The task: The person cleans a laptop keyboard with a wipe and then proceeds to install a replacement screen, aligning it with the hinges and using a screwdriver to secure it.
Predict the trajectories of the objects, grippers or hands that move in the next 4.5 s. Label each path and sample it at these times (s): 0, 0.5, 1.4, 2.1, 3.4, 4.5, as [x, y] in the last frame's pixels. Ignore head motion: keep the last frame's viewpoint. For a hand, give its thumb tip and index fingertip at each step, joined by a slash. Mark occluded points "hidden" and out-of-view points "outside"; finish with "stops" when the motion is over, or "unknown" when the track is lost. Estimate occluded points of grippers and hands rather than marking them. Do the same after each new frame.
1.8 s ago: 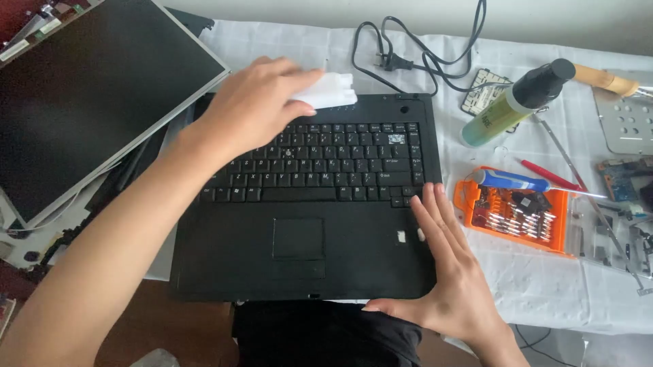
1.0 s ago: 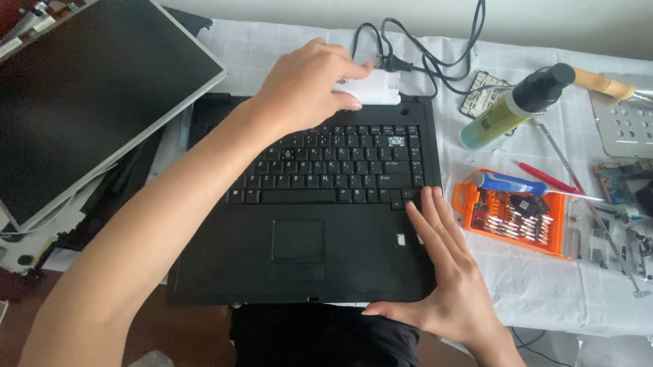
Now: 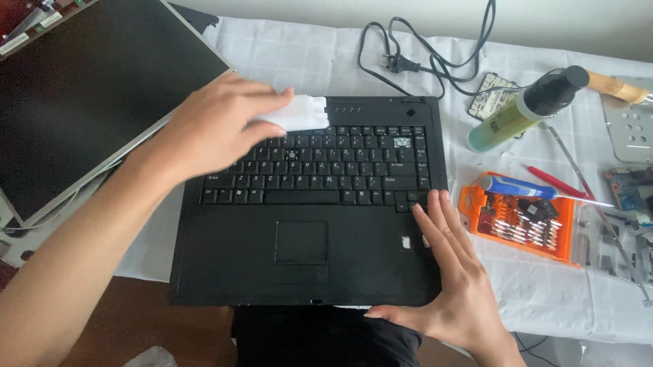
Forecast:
white keyboard cleaning brush: [286, 112] [293, 157] [307, 217] [318, 272] [256, 165] [408, 153]
left hand: [277, 134]/[294, 97] [281, 179]/[297, 141] [296, 242]/[312, 202] [307, 294]/[325, 260] [277, 211]/[261, 166] [423, 199]/[422, 141]
right hand: [370, 313]/[417, 207] [370, 312]/[419, 207] [372, 314]/[432, 200] [374, 316]/[453, 197] [374, 316]/[432, 203] [372, 319]/[414, 218]

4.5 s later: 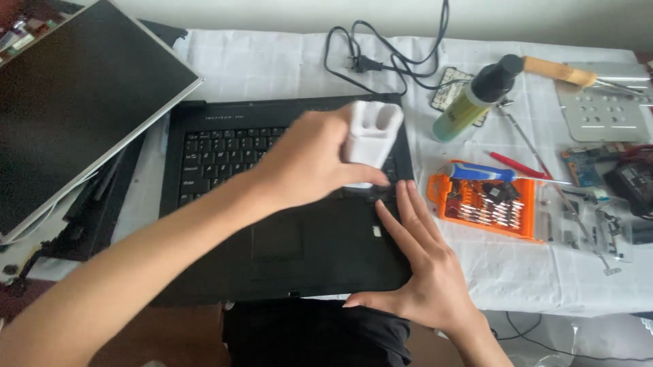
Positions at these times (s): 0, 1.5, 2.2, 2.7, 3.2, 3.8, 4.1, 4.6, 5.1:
white keyboard cleaning brush: [369, 143] [199, 136] [401, 58] [321, 71] [141, 99] [151, 74] [149, 90] [159, 143] [373, 155]
left hand: [386, 185]/[382, 131] [230, 173]/[214, 146] [413, 94]/[408, 30] [334, 108]/[330, 71] [187, 113]/[139, 86] [193, 90]/[143, 51] [189, 113]/[155, 81] [203, 163]/[162, 126] [390, 178]/[353, 164]

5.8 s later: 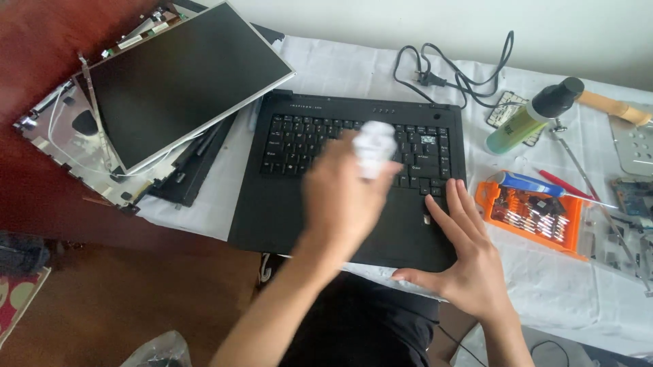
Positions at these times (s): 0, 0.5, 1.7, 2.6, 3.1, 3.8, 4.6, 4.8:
white keyboard cleaning brush: [373, 151] [225, 156] [228, 211] [372, 233] [225, 213] [253, 201] [209, 181] [357, 169]
left hand: [399, 164]/[368, 150] [265, 162]/[226, 150] [266, 203]/[228, 203] [377, 240]/[365, 227] [260, 206]/[223, 216] [291, 194]/[263, 198] [241, 168]/[209, 172] [390, 173]/[357, 168]
right hand: [396, 276]/[428, 197] [397, 275]/[429, 197] [399, 276]/[430, 198] [398, 276]/[430, 198] [409, 279]/[462, 183] [434, 278]/[485, 192] [434, 280]/[510, 188] [433, 279]/[506, 186]

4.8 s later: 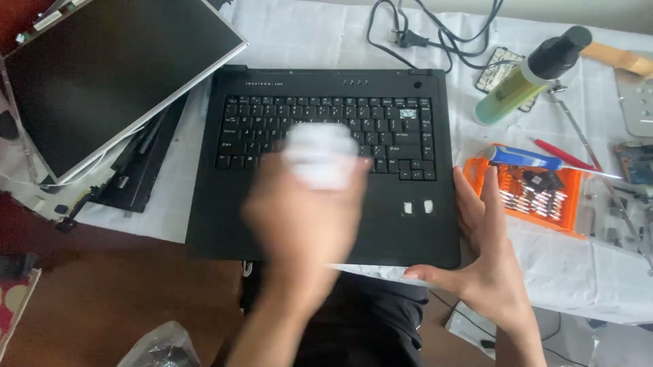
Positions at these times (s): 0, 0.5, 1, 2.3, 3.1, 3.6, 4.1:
white keyboard cleaning brush: [320, 158] [158, 136] [381, 110] [483, 89] [489, 60] [288, 95] [230, 126]
left hand: [360, 160]/[320, 157] [200, 125]/[156, 120] [410, 135]/[375, 132] [478, 118]/[471, 70] [520, 76]/[489, 42] [300, 103]/[287, 58] [242, 137]/[223, 91]
right hand: [413, 276]/[493, 167] [415, 277]/[490, 167] [415, 276]/[492, 169] [413, 279]/[482, 173] [412, 276]/[478, 171] [412, 279]/[475, 175] [562, 136]/[583, 93]

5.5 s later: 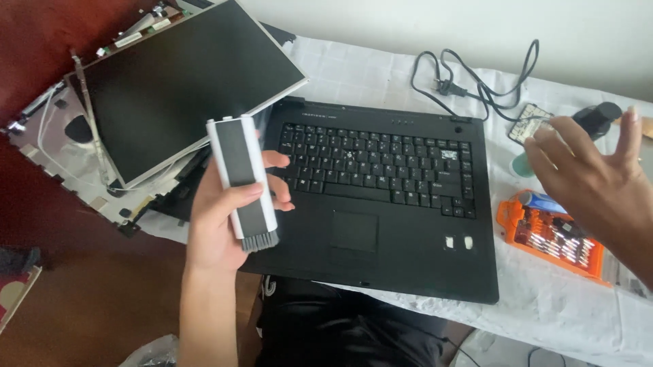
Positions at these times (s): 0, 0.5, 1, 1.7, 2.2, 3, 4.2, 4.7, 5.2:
white keyboard cleaning brush: [243, 181] [252, 180] [234, 182] [229, 180] [259, 156] [350, 126] [420, 178] [440, 175] [330, 73]
left hand: [259, 187]/[259, 136] [276, 183]/[260, 135] [259, 182]/[238, 140] [245, 172]/[232, 144] [268, 166]/[254, 133] [347, 157]/[360, 115] [413, 200]/[435, 161] [435, 196]/[454, 159] [351, 82]/[329, 50]
right hand: [572, 158]/[540, 139] [566, 200]/[491, 159] [533, 214]/[495, 167] [449, 224]/[436, 196] [466, 171]/[469, 142] [439, 256]/[477, 147] [425, 267]/[494, 148] [427, 261]/[493, 149] [431, 254]/[473, 151]

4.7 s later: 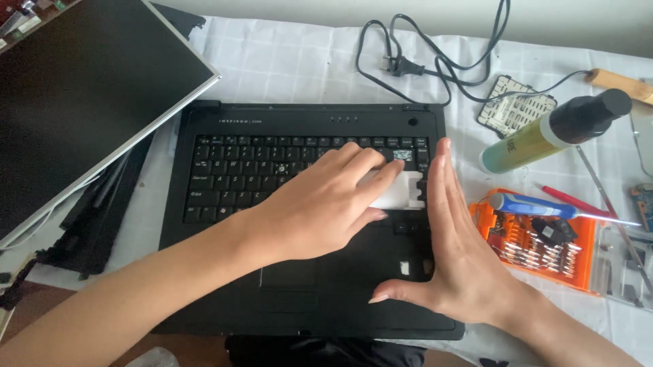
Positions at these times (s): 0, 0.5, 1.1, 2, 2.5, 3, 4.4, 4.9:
white keyboard cleaning brush: [382, 190] [200, 80] [269, 105] [294, 108] [265, 64] [272, 66] stops
laptop LCD screen panel: [69, 112] [69, 112] [69, 112] [69, 112] [69, 112] [67, 96] [192, 131] [222, 349]
left hand: [381, 214]/[398, 167] [242, 83]/[202, 42] [318, 137]/[308, 116] [209, 158]/[207, 110] [51, 143]/[50, 118] [22, 144]/[27, 122] outside [13, 303]/[97, 231]
right hand: [372, 298]/[439, 158] [379, 287]/[418, 159] [374, 283]/[412, 156] [307, 132]/[314, 116] [268, 57]/[287, 70] [155, 46]/[213, 61] [565, 324]/[539, 247] outside/[460, 326]

